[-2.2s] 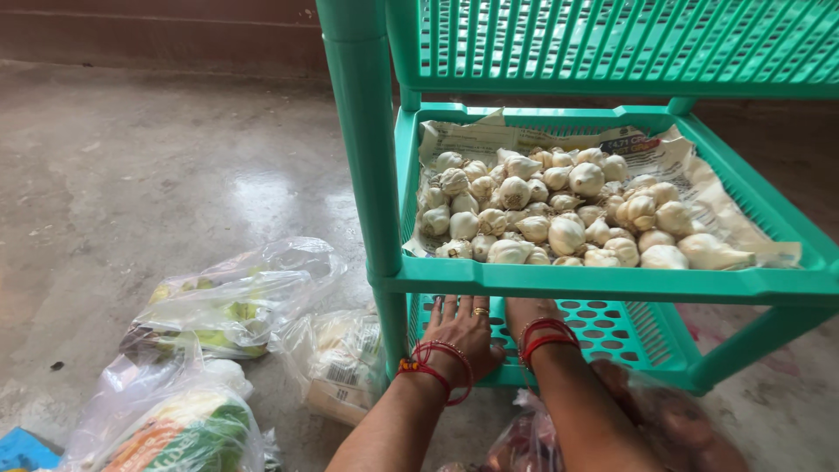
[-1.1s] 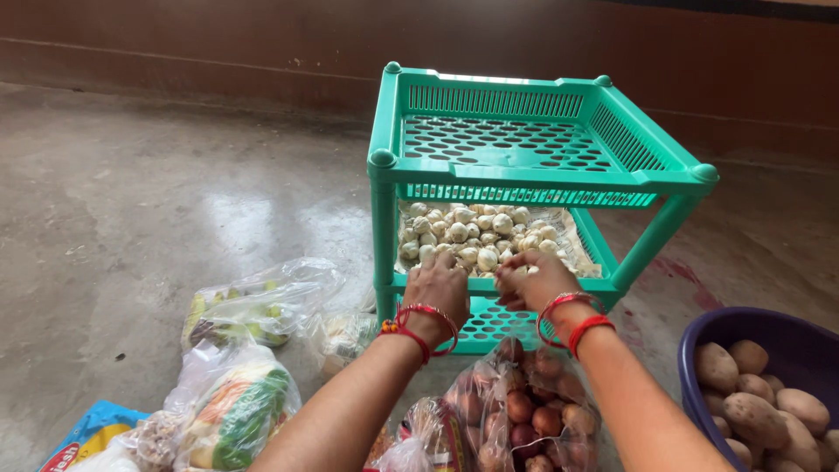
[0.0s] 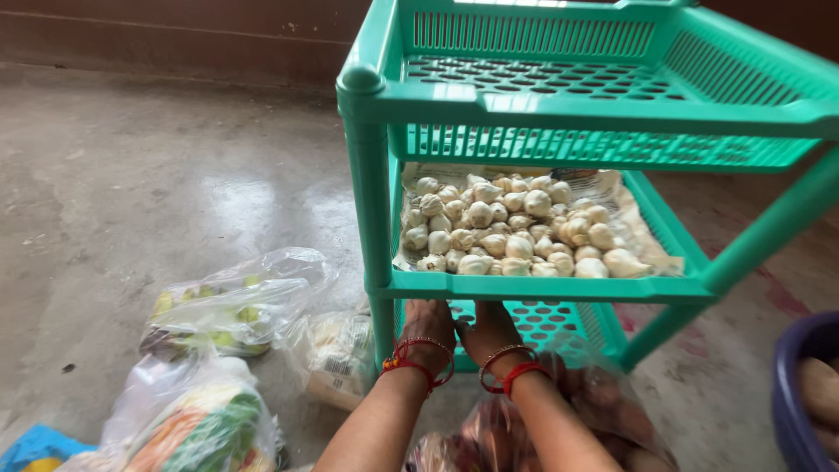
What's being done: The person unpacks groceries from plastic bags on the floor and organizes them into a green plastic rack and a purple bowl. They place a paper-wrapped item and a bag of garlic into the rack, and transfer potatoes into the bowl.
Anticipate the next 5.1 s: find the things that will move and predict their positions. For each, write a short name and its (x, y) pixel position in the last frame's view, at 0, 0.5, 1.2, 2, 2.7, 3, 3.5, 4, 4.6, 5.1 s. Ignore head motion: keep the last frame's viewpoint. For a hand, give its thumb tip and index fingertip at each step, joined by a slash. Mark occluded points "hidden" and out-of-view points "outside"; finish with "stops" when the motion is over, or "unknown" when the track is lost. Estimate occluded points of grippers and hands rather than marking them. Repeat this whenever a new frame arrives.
clear plastic bag of red onions: (577, 413) (577, 413) (577, 413) (577, 413) (577, 413) (577, 413) outside outside outside (553, 439)
left hand: (447, 316)/(445, 303) (440, 309)/(444, 299) (439, 301)/(433, 292) (531, 372)/(501, 328) outside outside/(832, 466) (584, 459)/(566, 430) outside/(544, 423) (509, 419)/(493, 412) (442, 305)/(439, 326)
right hand: (458, 323)/(469, 284) (443, 283)/(448, 280) (448, 291)/(453, 277) (526, 346)/(515, 323) outside outside (680, 455)/(673, 440) (619, 462)/(644, 429) (681, 430)/(680, 427) (670, 337)/(670, 334)

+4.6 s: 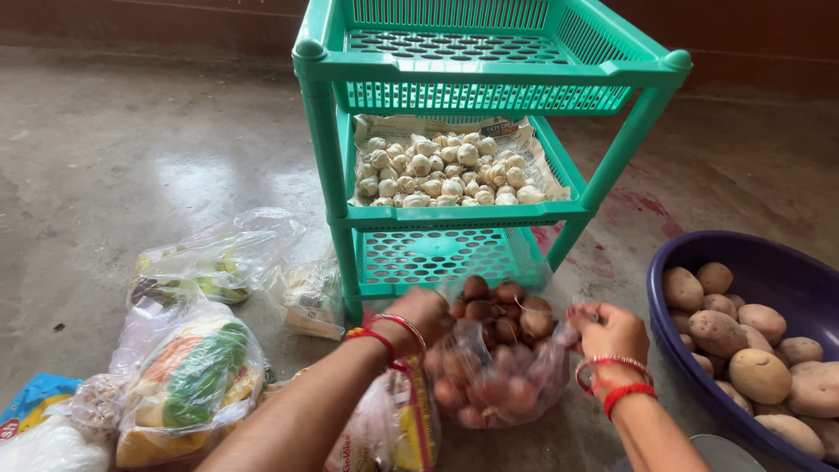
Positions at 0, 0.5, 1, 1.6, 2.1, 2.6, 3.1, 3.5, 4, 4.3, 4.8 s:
clear plastic bag of red onions: (498, 354) (473, 303) (456, 291) (471, 306) (504, 354) (495, 350) (495, 350) (495, 350) (495, 350) (495, 350) (508, 344)
knotted plastic bag with red and yellow packets: (393, 420) (393, 420) (393, 420) (393, 420) (393, 420) (424, 436) (422, 444) (401, 457) (237, 429) (259, 420) (259, 420)
left hand: (453, 321)/(441, 320) (396, 235)/(394, 254) (382, 239)/(387, 256) (408, 264)/(404, 266) (486, 327)/(477, 323) (438, 373)/(429, 357) (409, 436)/(412, 384) (400, 395)/(399, 386) (245, 348)/(237, 347) (330, 339)/(325, 297) (416, 327)/(418, 289)
right hand: (571, 310)/(572, 310) (557, 240)/(558, 239) (522, 250)/(522, 246) (565, 289)/(565, 285) (566, 332)/(564, 328) (446, 379)/(446, 362) (437, 391)/(430, 388) (400, 376)/(400, 372) (418, 374)/(421, 353) (418, 364)/(421, 338) (415, 332)/(419, 296)

